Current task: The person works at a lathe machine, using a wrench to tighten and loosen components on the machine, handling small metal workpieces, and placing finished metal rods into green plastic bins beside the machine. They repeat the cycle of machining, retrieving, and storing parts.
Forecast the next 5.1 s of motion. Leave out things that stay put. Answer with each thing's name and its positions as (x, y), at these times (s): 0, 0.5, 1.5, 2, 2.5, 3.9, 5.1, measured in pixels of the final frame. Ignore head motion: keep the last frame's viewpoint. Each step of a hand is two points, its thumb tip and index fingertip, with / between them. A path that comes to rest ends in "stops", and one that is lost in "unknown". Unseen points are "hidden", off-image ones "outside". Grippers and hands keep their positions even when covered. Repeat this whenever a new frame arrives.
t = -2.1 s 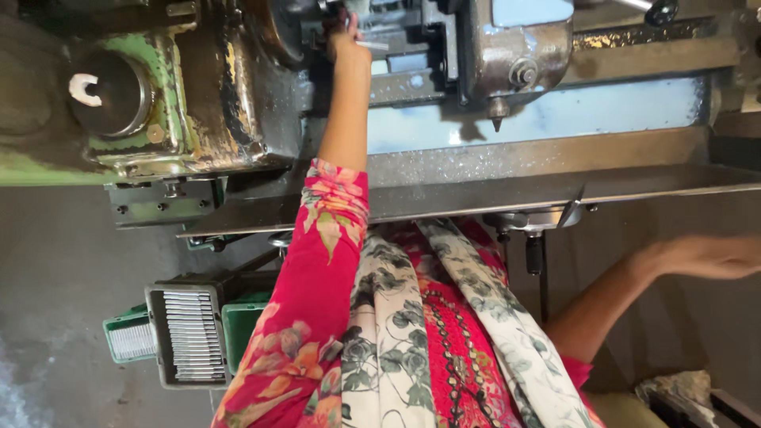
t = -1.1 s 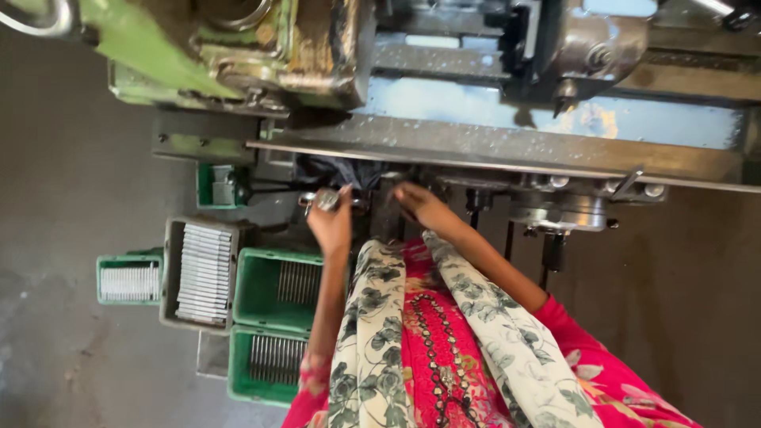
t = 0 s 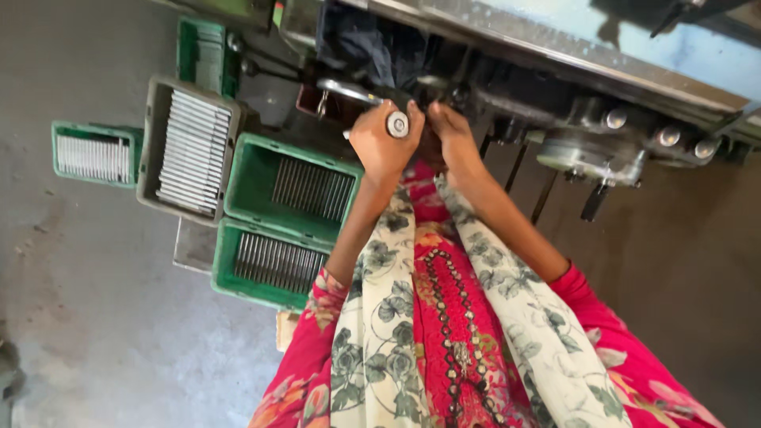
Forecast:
steel rod: (395, 125) (364, 135) (262, 178) hidden hidden hidden hidden
steel rod: hidden hidden hidden hidden hidden (336, 152) (423, 148)
round metal clamp collar: (397, 124) (364, 135) (455, 177) (488, 192) (478, 169) (402, 130) (432, 140)
small dark wrench: (428, 107) (398, 123) (458, 129) (506, 193) (496, 168) (428, 129) (455, 150)
left hand: (417, 104)/(400, 126) (385, 114)/(378, 134) (262, 162)/(259, 158) unknown
right hand: (438, 105)/(432, 129) (403, 111)/(408, 133) (444, 125)/(458, 121) (496, 194)/(506, 192) (491, 169)/(495, 165) (418, 128)/(425, 124) (473, 152)/(459, 167)

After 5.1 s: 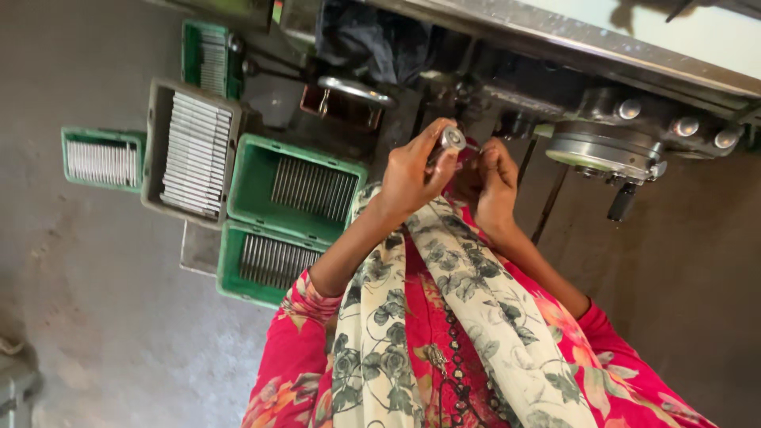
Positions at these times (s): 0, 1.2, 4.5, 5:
steel rod: (442, 147) (568, 36) outside hidden
round metal clamp collar: (452, 139) (574, 5) hidden hidden
small dark wrench: (476, 149) (675, 33) hidden hidden
left hand: (454, 150)/(446, 122) (606, 23)/(572, 59) outside outside
right hand: (496, 151)/(480, 167) (643, 24)/(722, 31) outside outside

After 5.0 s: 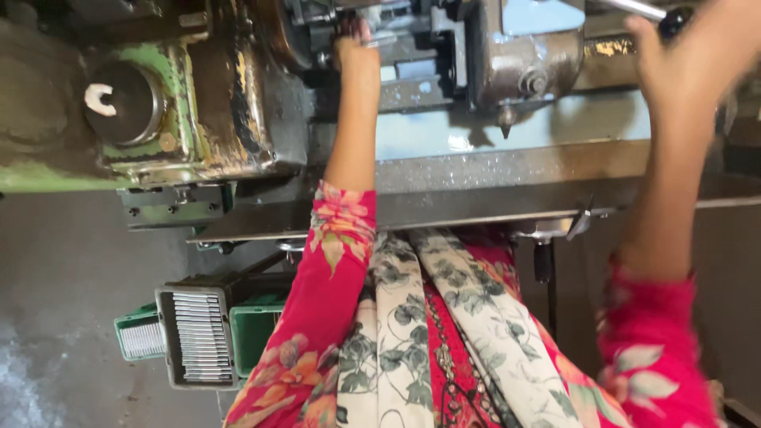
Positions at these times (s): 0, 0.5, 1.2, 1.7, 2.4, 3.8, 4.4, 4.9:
steel rod: (376, 42) (331, 140) (275, 261) (296, 287) (282, 322) hidden hidden hidden
round metal clamp collar: (326, 56) (303, 147) (275, 260) (296, 287) (313, 327) (479, 274) (457, 266) (429, 253)
small dark wrench: hidden hidden (336, 230) (322, 263) (355, 299) (498, 275) (474, 266) (442, 247)
metal feed handwheel with handle: (541, 227) (532, 230) (507, 234) stops
right hand: (671, 29)/(695, 23) (517, 178)/(528, 170) (342, 247)/(342, 241) (331, 254)/(327, 265) (347, 280)/(346, 293) (492, 277)/(494, 270) (468, 268)/(469, 261) (436, 250)/(438, 246)

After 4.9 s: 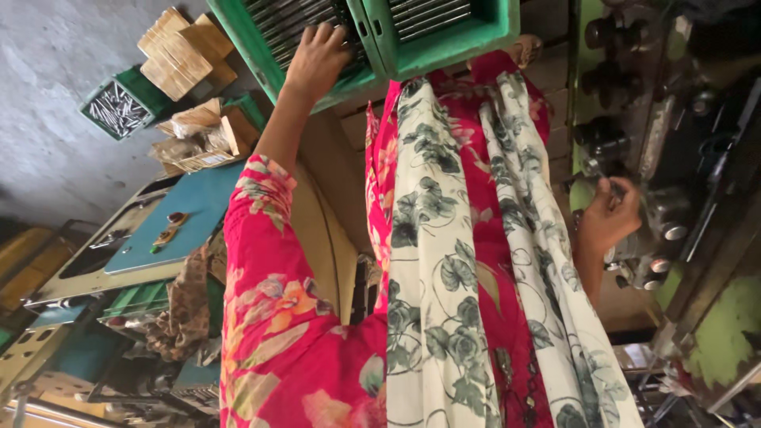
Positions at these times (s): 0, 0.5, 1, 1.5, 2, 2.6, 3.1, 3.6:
steel rod: hidden (318, 41) (628, 60) (616, 116) (581, 159) (648, 101) (593, 110) (732, 174)
round metal clamp collar: (591, 168) (574, 144) (666, 65) (639, 117) (593, 175) (673, 93) (652, 90) (749, 173)
small dark wrench: (611, 188) (591, 165) (675, 118) (628, 155) (581, 176) (641, 154) (654, 154) (698, 221)
left hand: (343, 58)/(347, 51) (331, 37)/(323, 34) (631, 67)/(633, 54) (642, 100)/(631, 120) (586, 217)/(635, 186) (667, 97)/(673, 96) (652, 112)/(636, 107) (730, 212)/(715, 183)
right hand: (603, 180)/(609, 181) (583, 160)/(590, 160) (672, 114)/(673, 115) (606, 151)/(628, 162) (592, 172)/(555, 174) (657, 167)/(635, 163) (628, 165)/(662, 162) (680, 221)/(715, 230)

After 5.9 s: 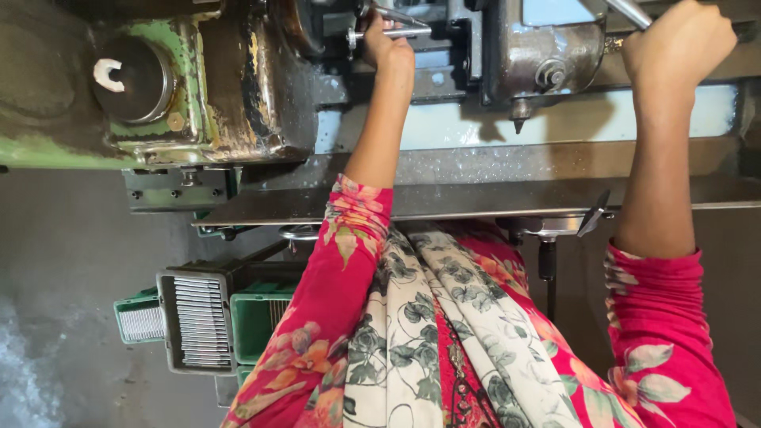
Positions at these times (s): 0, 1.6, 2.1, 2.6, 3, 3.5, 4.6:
steel rod: hidden hidden hidden (386, 58) (177, 226) (305, 227) (306, 266)
round metal clamp collar: hidden hidden hidden hidden (173, 225) (304, 226) (306, 266)
small dark wrench: hidden hidden hidden hidden hidden (348, 211) (334, 255)
metal feed handwheel with handle: (547, 224) (547, 224) (547, 224) (543, 228) (540, 219) (528, 215) (528, 215)

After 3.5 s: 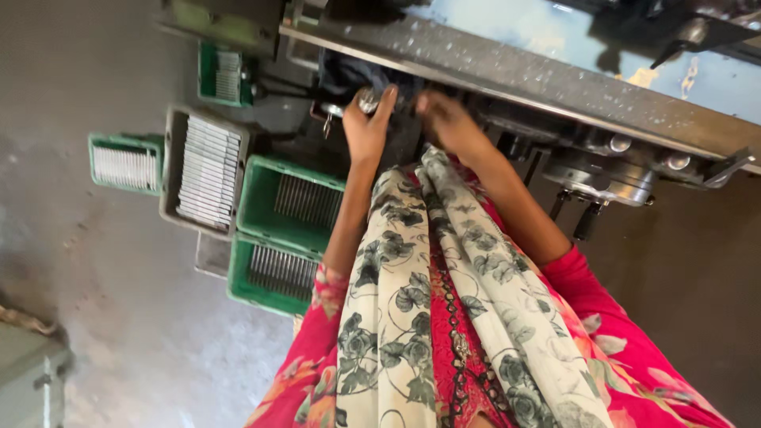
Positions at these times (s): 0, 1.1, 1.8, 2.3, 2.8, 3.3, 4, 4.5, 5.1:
steel rod: (367, 103) (359, 144) (318, 186) hidden hidden hidden hidden hidden hidden
steel rod: hidden hidden hidden hidden hidden hidden (324, 188) (401, 185) (405, 185)
round metal clamp collar: (367, 102) (359, 144) (488, 190) (563, 217) (541, 197) (511, 162) (428, 152) (411, 149) (409, 163)
small dark wrench: (416, 105) (399, 140) (509, 144) (585, 213) (561, 193) (531, 156) (445, 146) (431, 163) (431, 178)
left hand: (387, 92)/(384, 103) (375, 120)/(376, 132) (330, 179)/(313, 169) unknown
right hand: (423, 101)/(415, 102) (390, 128)/(403, 143) (497, 141)/(503, 139) (573, 211)/(583, 207) (551, 195)/(560, 190) (518, 157)/(528, 153) (437, 147)/(445, 142) (422, 166)/(431, 159) (431, 185)/(437, 172)

